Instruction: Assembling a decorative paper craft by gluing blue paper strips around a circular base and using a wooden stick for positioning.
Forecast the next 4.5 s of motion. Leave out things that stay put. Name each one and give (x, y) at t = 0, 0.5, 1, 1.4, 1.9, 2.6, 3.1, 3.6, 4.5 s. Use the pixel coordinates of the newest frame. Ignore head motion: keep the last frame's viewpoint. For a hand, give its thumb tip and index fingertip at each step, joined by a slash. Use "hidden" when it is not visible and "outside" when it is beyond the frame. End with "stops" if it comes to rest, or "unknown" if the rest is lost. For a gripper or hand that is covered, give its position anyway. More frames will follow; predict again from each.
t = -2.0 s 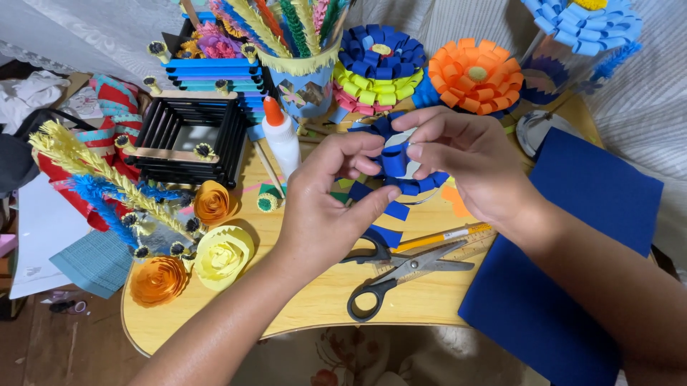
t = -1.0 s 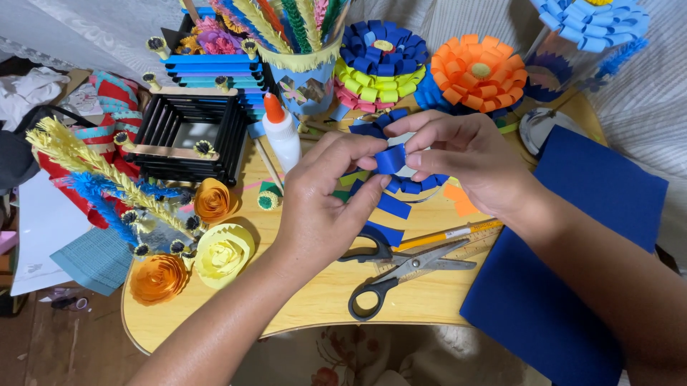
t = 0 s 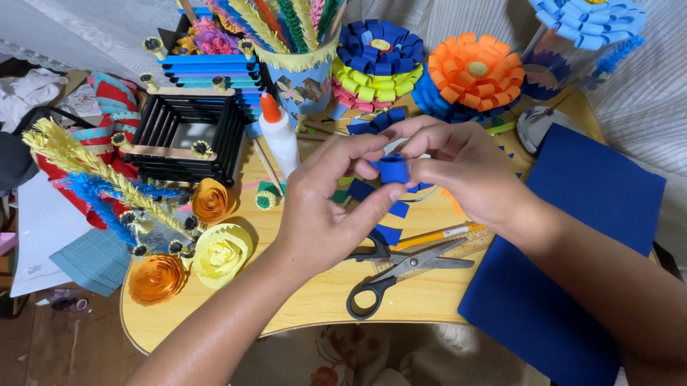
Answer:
small blue paper loop: (393, 170) (382, 156) (375, 174) (371, 173) (384, 159) (391, 144) (389, 171) stops
left hand: (400, 188)/(385, 143) (374, 167)/(376, 139) (366, 175)/(377, 155) (365, 169)/(374, 149) (369, 176)/(381, 145) (378, 181)/(359, 116) (379, 193)/(398, 144) (378, 181)/(388, 147) (379, 185)/(390, 141)
right hand: (406, 176)/(399, 168) (405, 166)/(395, 159) (403, 177)/(388, 176) (387, 191)/(375, 188) (394, 167)/(392, 167) (404, 156)/(404, 157) (403, 172)/(401, 177) (407, 169)/(396, 162) (396, 171)/(388, 167)

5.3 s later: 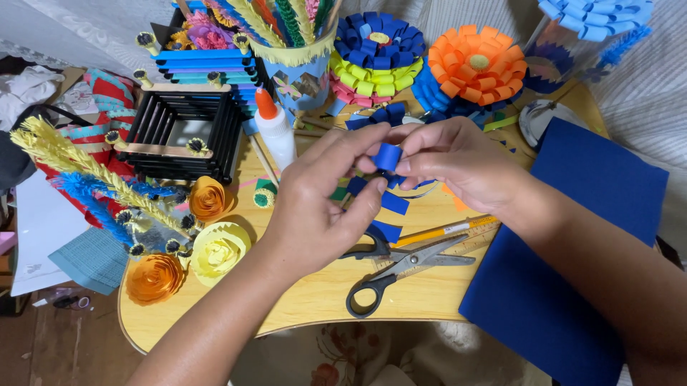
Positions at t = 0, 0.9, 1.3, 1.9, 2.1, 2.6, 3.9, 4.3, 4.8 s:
small blue paper loop: (386, 158) (391, 163) (378, 168) (390, 150) (405, 150) (404, 142) (453, 72) (451, 72) (437, 90)
round base ringed with blue paper loops: (399, 127) (399, 127) (399, 127) (399, 127) (399, 127) (399, 127) (406, 150) (406, 153) (409, 156)
left hand: (379, 181)/(386, 127) (380, 175)/(381, 121) (371, 180)/(391, 145) (382, 189)/(386, 123) (398, 212)/(402, 128) (417, 221)/(397, 122) (392, 191)/(399, 171) (380, 182)/(382, 167) (393, 200)/(393, 180)
right hand: (395, 170)/(391, 170) (397, 172)/(391, 168) (395, 180)/(385, 172) (399, 155)/(393, 154) (403, 154)/(399, 159) (404, 148)/(400, 150) (458, 76)/(458, 88) (456, 80)/(451, 85) (449, 97)/(441, 102)

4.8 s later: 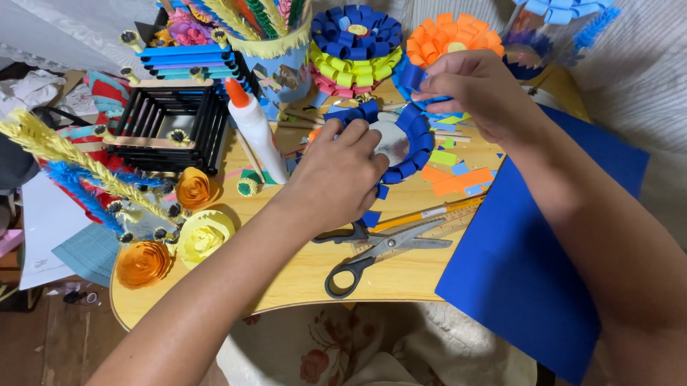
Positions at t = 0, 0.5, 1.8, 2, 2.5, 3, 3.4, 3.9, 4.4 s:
small blue paper loop: (412, 77) (410, 82) (426, 231) (425, 237) (420, 223) stops
white glue bottle with orange cap: (254, 129) (254, 129) (330, 59) (332, 72) (334, 90) (341, 94) stops
round base ringed with blue paper loops: (386, 144) (394, 166) (390, 178) (387, 183) (379, 184) stops
left hand: (373, 187)/(372, 167) (342, 199)/(352, 172) (353, 73)/(346, 39) (357, 87)/(349, 51) (358, 113)/(339, 63) (362, 118)/(347, 77) stops
right hand: (423, 84)/(418, 90) (419, 89)/(417, 94) (437, 218)/(439, 223) (438, 224)/(441, 227) (428, 210)/(442, 216) stops

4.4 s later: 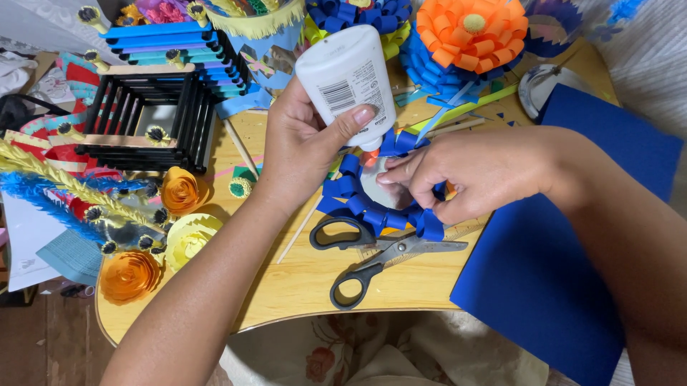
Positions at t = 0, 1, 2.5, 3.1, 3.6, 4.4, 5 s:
small blue paper loop: (429, 225) (427, 224) (426, 222) (429, 221) (414, 187) (401, 113) (395, 125)
white glue bottle with orange cap: (347, 86) (347, 88) (362, 90) (216, 74) (238, 98) (252, 105) (252, 105)
left hand: (368, 113)/(351, 65) (369, 114)/(354, 63) (382, 120)/(366, 67) (294, 119)/(287, 119) (263, 149)/(261, 121) (371, 153)/(382, 74) (383, 148)/(391, 96)
right hand: (442, 212)/(453, 215) (441, 210)/(456, 211) (439, 207)/(454, 208) (439, 207)/(457, 211) (429, 180)/(429, 186) (421, 122)/(411, 130) (410, 136)/(401, 146)

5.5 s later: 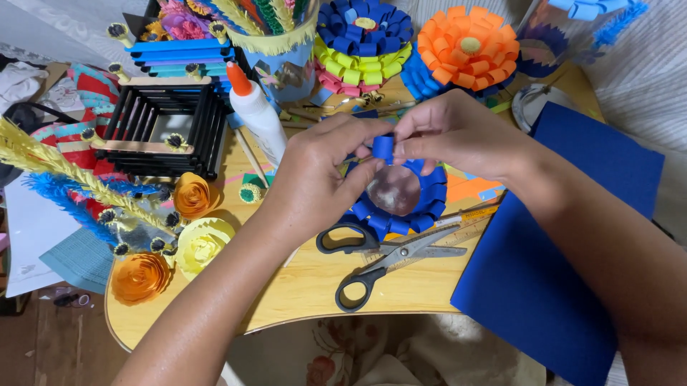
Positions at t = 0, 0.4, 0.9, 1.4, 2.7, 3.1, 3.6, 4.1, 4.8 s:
small blue paper loop: (383, 148) (379, 146) (374, 147) (370, 155) (368, 162) (370, 164) (373, 162) (372, 156) (373, 150)
left hand: (374, 162)/(390, 127) (370, 158)/(387, 127) (369, 159)/(379, 134) (364, 167)/(378, 143) (353, 171)/(366, 165) (350, 169)/(353, 167) (356, 151)/(354, 164) (359, 146)/(349, 167) (362, 149)/(355, 167)
right hand: (394, 150)/(389, 157) (410, 155)/(391, 130) (415, 180)/(403, 128) (419, 151)/(372, 127) (394, 181)/(385, 175) (394, 182)/(386, 174) (394, 182)/(386, 176) (390, 182)/(378, 177) (391, 183)/(377, 178)

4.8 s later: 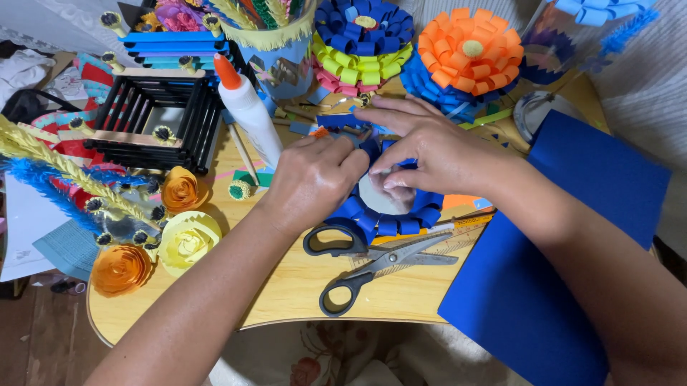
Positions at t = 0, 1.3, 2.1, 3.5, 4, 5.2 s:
small blue paper loop: (370, 152) (370, 154) (378, 164) (394, 170) (386, 163) (397, 165)
round base ringed with blue paper loops: (388, 190) (389, 192) (400, 194) (413, 206) (393, 202) (390, 205)
thin wooden stick: hidden hidden hidden (350, 186) (350, 80) (361, 146)
left hand: (357, 151)/(349, 168) (351, 166)/(343, 172) (345, 166)/(350, 167) (301, 223)/(322, 202) (363, 152)/(371, 129) (388, 167)/(383, 163)
right hand: (387, 186)/(372, 181) (393, 185)/(373, 181) (406, 166)/(397, 144) (413, 181)/(401, 140) (400, 173)/(400, 147) (403, 171)/(392, 152)

